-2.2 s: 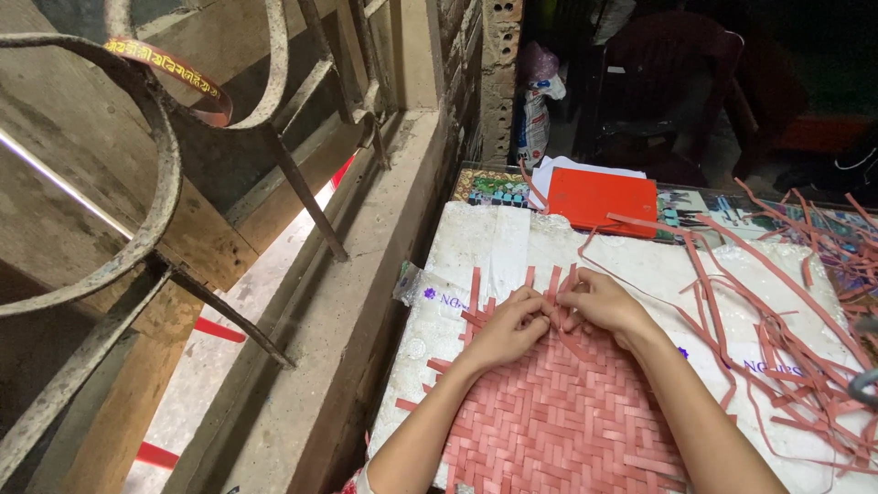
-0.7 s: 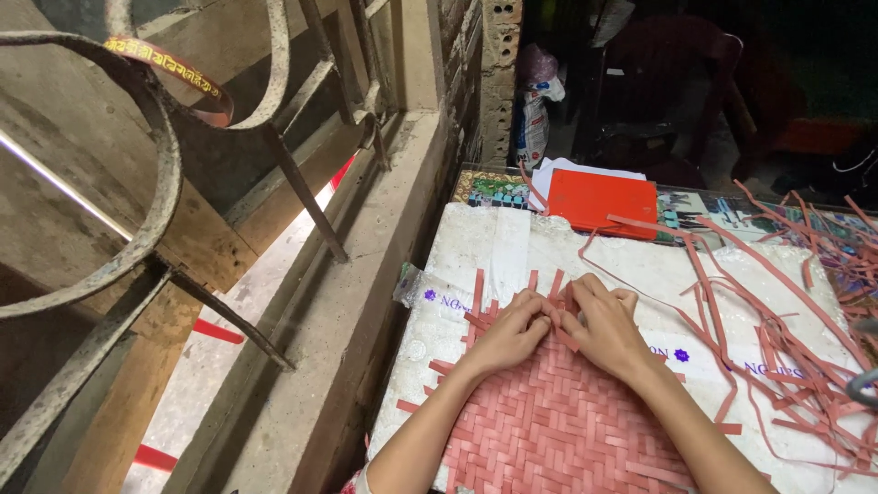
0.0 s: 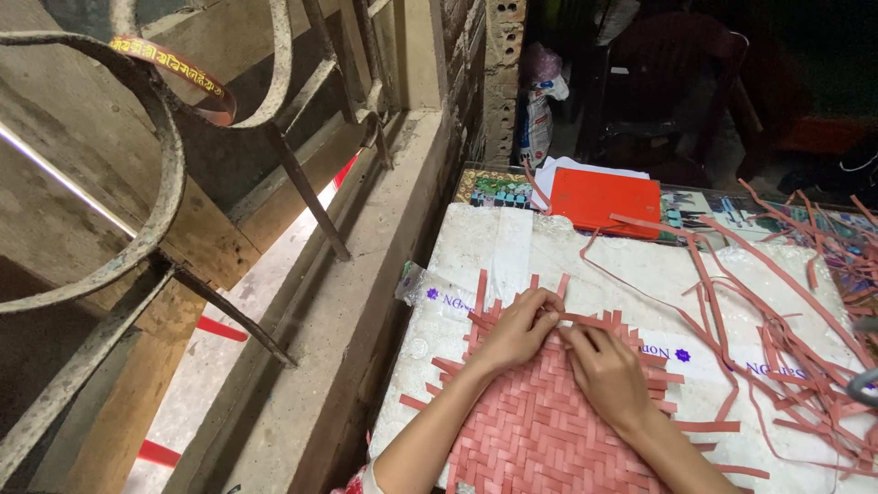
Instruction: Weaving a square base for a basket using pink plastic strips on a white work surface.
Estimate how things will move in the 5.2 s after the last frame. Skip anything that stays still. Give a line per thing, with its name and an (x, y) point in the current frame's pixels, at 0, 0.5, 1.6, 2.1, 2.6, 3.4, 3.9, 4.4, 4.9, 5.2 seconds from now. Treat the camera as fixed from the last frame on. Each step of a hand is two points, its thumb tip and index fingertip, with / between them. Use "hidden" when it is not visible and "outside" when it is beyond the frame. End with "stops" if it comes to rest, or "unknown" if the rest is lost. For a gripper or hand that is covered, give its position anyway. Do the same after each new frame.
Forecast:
left hand: (555, 313)/(561, 314) (552, 320)/(557, 313) (549, 318)/(553, 319) (540, 316)/(552, 283) (493, 292)/(520, 274) (548, 372)/(544, 303) (548, 370)/(548, 313) (545, 368)/(546, 318) stops
right hand: (566, 343)/(564, 333) (585, 335)/(579, 301) (554, 378)/(593, 406) unknown

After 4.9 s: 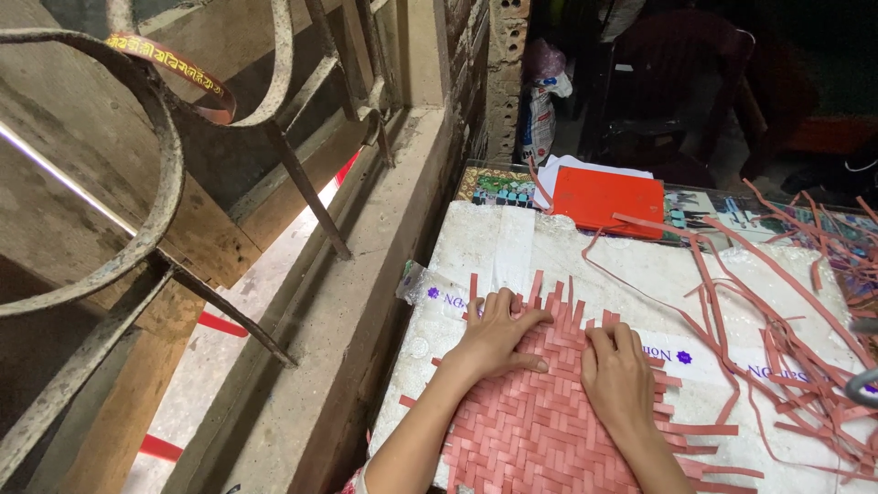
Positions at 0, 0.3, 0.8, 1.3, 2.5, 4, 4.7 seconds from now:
pink plastic weaving strip: (598, 327) (600, 328) (600, 328) (604, 332) (617, 340) (614, 336) (619, 333)
left hand: (548, 367)/(548, 318) (548, 367)/(548, 320) (550, 368)/(550, 319) (539, 411)/(545, 335) (587, 338)/(615, 337) (595, 330)/(611, 329) (591, 336)/(606, 322)
right hand: (592, 348)/(590, 334) (592, 345)/(591, 333) (588, 349)/(590, 328) (607, 337)/(610, 317) (652, 322)/(643, 325) (608, 358)/(607, 358) (635, 330)/(635, 343)

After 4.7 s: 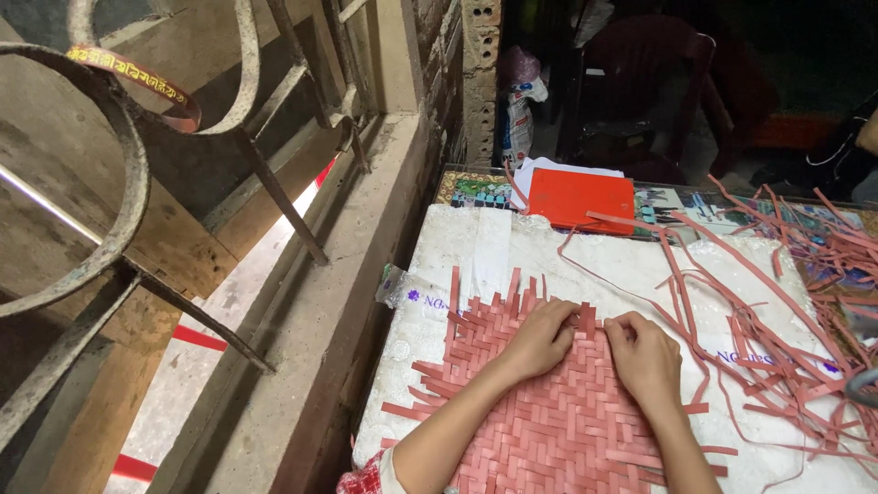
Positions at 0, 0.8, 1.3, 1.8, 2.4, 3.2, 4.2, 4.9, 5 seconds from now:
left hand: (568, 328)/(581, 314) (575, 350)/(580, 317) (597, 391)/(587, 305) (592, 380)/(585, 301) (492, 311)/(512, 313) (487, 320)/(526, 290) (521, 392)/(516, 313) (524, 389)/(521, 306) (523, 389)/(521, 305)
right hand: (609, 321)/(611, 333) (608, 335)/(604, 331) (610, 340)/(605, 338) (610, 341)/(603, 337) (611, 336)/(606, 332) (610, 333)/(612, 329) (594, 331)/(600, 322) (606, 330)/(618, 341) (607, 330)/(618, 341)

